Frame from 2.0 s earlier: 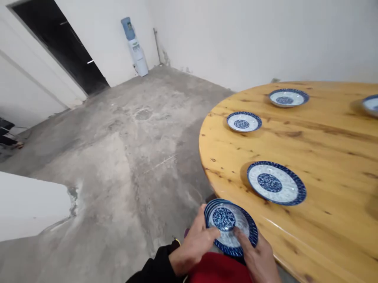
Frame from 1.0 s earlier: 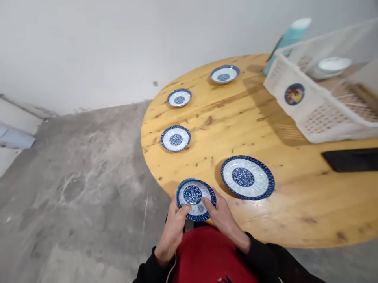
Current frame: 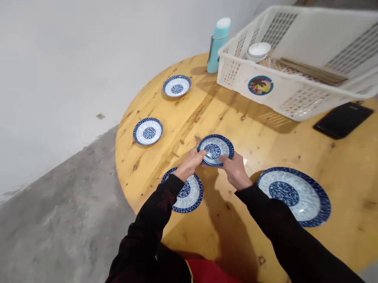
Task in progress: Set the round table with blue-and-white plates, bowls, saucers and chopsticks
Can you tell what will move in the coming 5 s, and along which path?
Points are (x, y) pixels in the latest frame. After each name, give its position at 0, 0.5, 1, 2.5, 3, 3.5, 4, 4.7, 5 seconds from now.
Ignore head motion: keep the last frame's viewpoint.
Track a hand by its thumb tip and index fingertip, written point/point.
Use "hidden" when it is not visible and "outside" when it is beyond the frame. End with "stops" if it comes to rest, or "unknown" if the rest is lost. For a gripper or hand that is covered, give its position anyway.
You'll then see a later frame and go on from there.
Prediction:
blue-and-white bowl: (216, 150) (208, 129) (206, 125) (300, 184) (294, 183) (295, 187) (303, 192) (299, 198) (299, 198)
left hand: (208, 153)/(208, 156) (202, 130)/(203, 132) unknown
right hand: (219, 157)/(217, 151) (211, 135)/(210, 130) (214, 123)/(219, 124) (347, 193)/outside unknown

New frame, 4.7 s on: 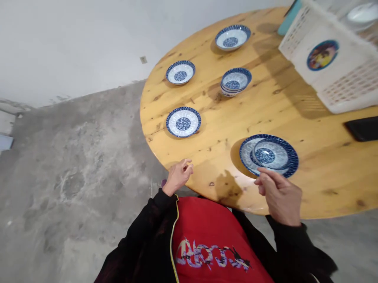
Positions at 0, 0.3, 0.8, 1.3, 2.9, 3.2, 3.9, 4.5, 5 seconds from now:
blue-and-white bowl: (236, 80) (236, 80) (236, 80) (236, 80) (230, 73) (191, 117) (189, 125) (185, 127) (185, 127)
left hand: (191, 166)/(193, 163) (149, 166)/(154, 163) (145, 152)/(151, 152) (162, 119)/(166, 120) (212, 64)/(222, 62) (180, 103)/(187, 105) (177, 111)/(183, 115) (162, 99)/(168, 102) (148, 114)/(154, 117)
right hand: (261, 175)/(257, 171) (187, 176)/(190, 173) (163, 164)/(166, 165) (181, 126)/(182, 128) unknown

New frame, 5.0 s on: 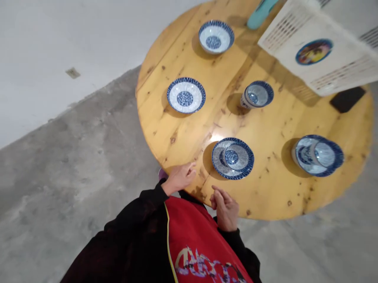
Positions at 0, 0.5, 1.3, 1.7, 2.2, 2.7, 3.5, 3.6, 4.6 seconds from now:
left hand: (194, 170)/(196, 166) (184, 184)/(187, 179) (160, 187)/(163, 180) (103, 158)/(111, 155) (111, 128)/(120, 128) (125, 89)/(132, 94) (161, 56)/(166, 65) (163, 56)/(167, 65) (184, 60)/(185, 70)
right hand: (215, 189)/(212, 187) (215, 192)/(210, 187) (178, 185)/(176, 181) (127, 161)/(127, 161) (123, 135)/(123, 136) (136, 100)/(134, 102) (168, 82)/(169, 90) (173, 82)/(174, 91) (251, 100)/(251, 106)

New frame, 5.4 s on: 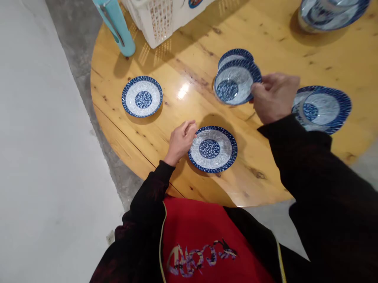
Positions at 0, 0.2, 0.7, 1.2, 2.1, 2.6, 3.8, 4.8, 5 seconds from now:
blue-and-white bowl: (227, 107) (226, 124) (223, 145) (220, 146) (219, 149) (220, 149) (211, 153) stops
left hand: (195, 125)/(197, 122) (208, 122)/(210, 126) (208, 140)/(208, 147) (206, 144)/(209, 145) (206, 143)/(211, 145) unknown

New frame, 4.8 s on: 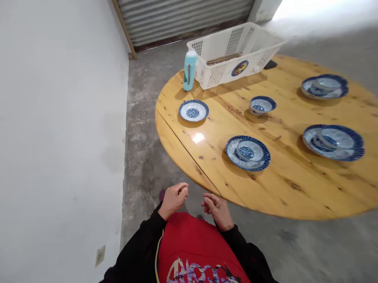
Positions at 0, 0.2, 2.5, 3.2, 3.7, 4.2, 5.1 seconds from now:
blue-and-white bowl: (262, 105) (262, 105) (200, 109) (198, 111) (196, 110) (194, 108) (193, 101)
left hand: (186, 189)/(190, 189) (161, 175)/(166, 174) (191, 98)/(193, 102) (190, 103)/(195, 105) (191, 100)/(196, 101) (192, 98)/(196, 100) (165, 118)/(170, 122)
right hand: (203, 196)/(202, 196) (174, 182)/(175, 184) (197, 112)/(196, 112) (195, 116)/(196, 117) (195, 115)/(195, 115) (195, 113)/(194, 116) (169, 126)/(171, 133)

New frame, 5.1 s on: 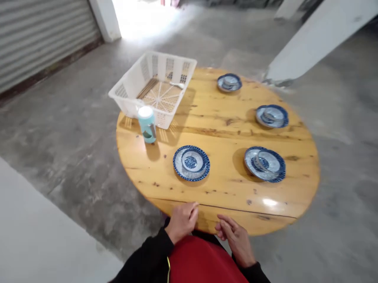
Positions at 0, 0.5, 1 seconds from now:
left hand: (195, 210)/(202, 206) (253, 238)/(256, 234) (372, 278)/(367, 274)
right hand: (219, 220)/(217, 218) (291, 260)/(273, 249) outside/(347, 282)

